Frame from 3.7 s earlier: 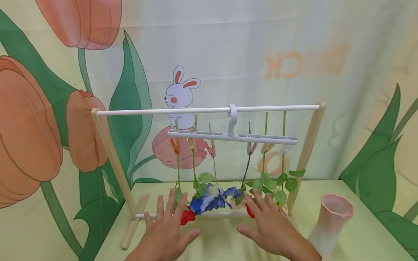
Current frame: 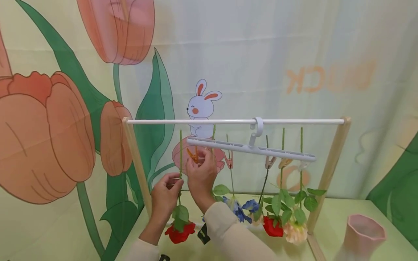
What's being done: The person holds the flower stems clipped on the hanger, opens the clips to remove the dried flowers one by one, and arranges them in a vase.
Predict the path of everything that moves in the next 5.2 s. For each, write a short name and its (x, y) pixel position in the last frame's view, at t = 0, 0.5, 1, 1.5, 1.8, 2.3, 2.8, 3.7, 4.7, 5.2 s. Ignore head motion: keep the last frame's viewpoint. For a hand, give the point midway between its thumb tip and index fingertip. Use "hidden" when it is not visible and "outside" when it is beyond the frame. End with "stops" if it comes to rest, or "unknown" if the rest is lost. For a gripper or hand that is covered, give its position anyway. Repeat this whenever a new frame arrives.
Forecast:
red rose: (180, 231) (137, 218) (144, 207) (147, 207) (161, 196) (204, 153) (278, 130) (344, 140) (340, 182) (340, 182)
left hand: (184, 174) (194, 178) (207, 184) (212, 187) (220, 187) (209, 170) (214, 163) (214, 164) (212, 167) (211, 168)
right hand: (196, 152) (204, 168) (212, 180) (217, 185) (231, 179) (266, 178) (322, 177) (349, 197) (264, 173) (213, 154)

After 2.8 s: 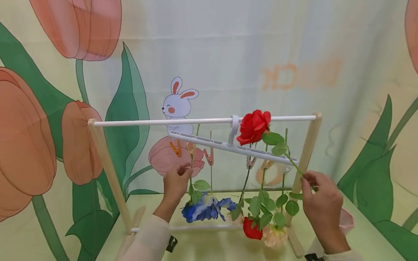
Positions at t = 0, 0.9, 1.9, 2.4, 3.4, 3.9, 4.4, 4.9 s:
red rose: (255, 128) (316, 135) (314, 176) stops
blue rose: (191, 212) (191, 212) (188, 222) (188, 226) (182, 232) (186, 235) (187, 239) (188, 240)
pale yellow clip: (192, 148) (192, 148) (192, 148) (187, 155) stops
left hand: (193, 163) (193, 165) (192, 168) (190, 169) (187, 172) (186, 171) (187, 174) (185, 176)
right hand: (297, 172) (322, 190) (242, 172) (191, 155) (187, 150) stops

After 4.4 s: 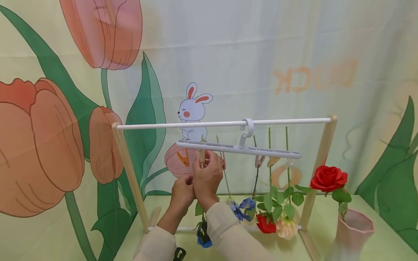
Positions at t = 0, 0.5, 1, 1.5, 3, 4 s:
blue rose: (204, 236) (205, 236) (210, 241) (210, 242) (157, 216) (227, 136)
pale yellow clip: (202, 159) (200, 158) (202, 159) (204, 157) (213, 147) (213, 147)
left hand: (201, 175) (199, 177) (203, 187) (202, 191) (207, 186) (215, 169)
right hand: (202, 152) (202, 153) (203, 155) (205, 155) (211, 182) (279, 164)

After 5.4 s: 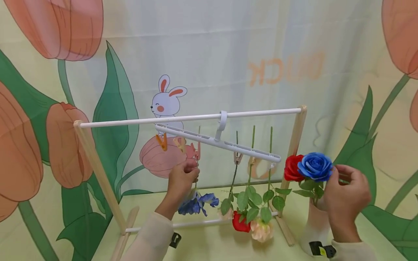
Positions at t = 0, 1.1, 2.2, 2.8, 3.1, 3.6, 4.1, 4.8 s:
blue rose: (316, 167) (302, 188) stops
blue-violet iris: (198, 204) (193, 211) (189, 213) (188, 218) (189, 222) (193, 229) (191, 237) (158, 222)
pink clip: (197, 152) (197, 152) (194, 158) stops
left hand: (201, 165) (199, 168) (196, 168) (196, 174) (195, 177) (198, 182) (194, 190) (197, 188)
right hand: (325, 164) (204, 156) (194, 149) (194, 150) (193, 150) (194, 151) (197, 161) (200, 183)

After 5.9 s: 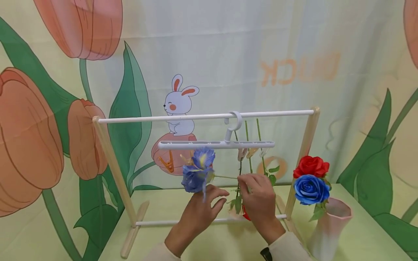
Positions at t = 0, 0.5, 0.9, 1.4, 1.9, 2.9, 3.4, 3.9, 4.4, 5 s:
blue-violet iris: (198, 171) (270, 150) (320, 134) (347, 147) (352, 175) (348, 211) stops
peach rose with dark stem: hidden (234, 214) (234, 214) (235, 218) (236, 223) (238, 228) (235, 230) (233, 233) (231, 236) (227, 240)
left hand: (226, 191) (229, 176) (239, 171) (243, 172) (243, 173) (243, 175) (241, 175) (241, 176) (239, 177) (236, 184)
right hand: (237, 174) (272, 174) (311, 168) (328, 178) (360, 177) (268, 163) (244, 154) stops

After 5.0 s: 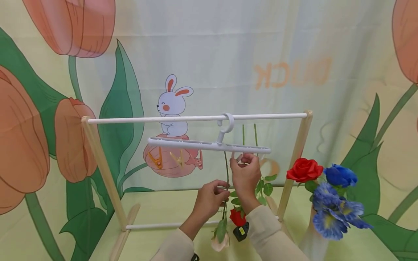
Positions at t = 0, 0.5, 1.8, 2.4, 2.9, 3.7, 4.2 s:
peach rose with dark stem: (220, 241) (217, 246) (162, 228) (174, 203) (228, 163) (349, 126) (340, 144)
left hand: (229, 185) (227, 189) (216, 199) (216, 189) (227, 189) (247, 169) (252, 172)
right hand: (236, 154) (237, 153) (220, 194) (233, 187) (264, 181) (323, 173) (324, 179)

